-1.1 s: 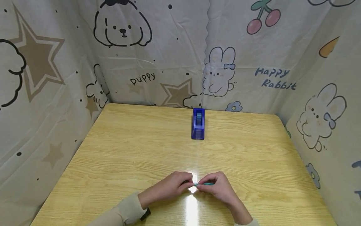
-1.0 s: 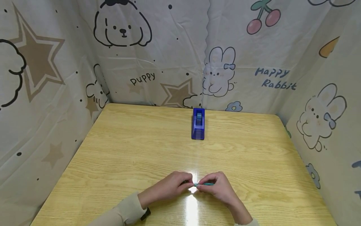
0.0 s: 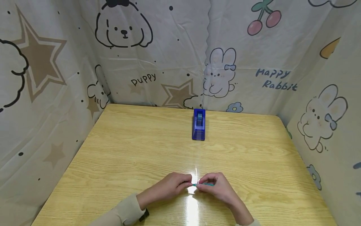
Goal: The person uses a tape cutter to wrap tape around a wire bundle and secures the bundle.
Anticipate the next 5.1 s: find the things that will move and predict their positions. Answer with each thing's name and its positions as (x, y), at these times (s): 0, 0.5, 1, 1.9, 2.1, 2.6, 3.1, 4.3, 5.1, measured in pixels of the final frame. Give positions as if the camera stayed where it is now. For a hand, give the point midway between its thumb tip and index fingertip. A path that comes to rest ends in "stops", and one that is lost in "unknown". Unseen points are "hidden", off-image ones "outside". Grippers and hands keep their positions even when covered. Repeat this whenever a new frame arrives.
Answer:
right hand: (196, 183) (199, 184) (203, 182) (203, 180) stops

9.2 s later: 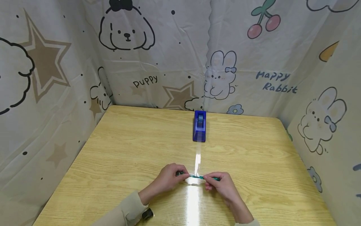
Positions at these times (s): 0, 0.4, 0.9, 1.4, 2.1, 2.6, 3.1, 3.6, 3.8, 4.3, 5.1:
left hand: (188, 175) (189, 173) (188, 174) (189, 173) (189, 172) (190, 171) (190, 170) (189, 170) (189, 169) stops

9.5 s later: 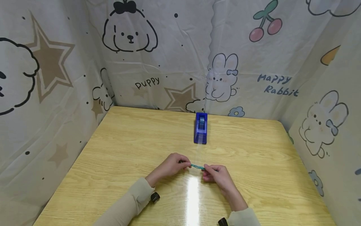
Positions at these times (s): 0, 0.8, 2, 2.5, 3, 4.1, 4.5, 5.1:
green wire bundle: (198, 167) (199, 165) (200, 164) (199, 163) (199, 162) (198, 160) stops
left hand: (190, 164) (191, 161) (192, 162) (192, 161) (192, 161) (190, 158) stops
right hand: (202, 166) (203, 165) (204, 164) (204, 163) (203, 162) (203, 159) (203, 160) (205, 157)

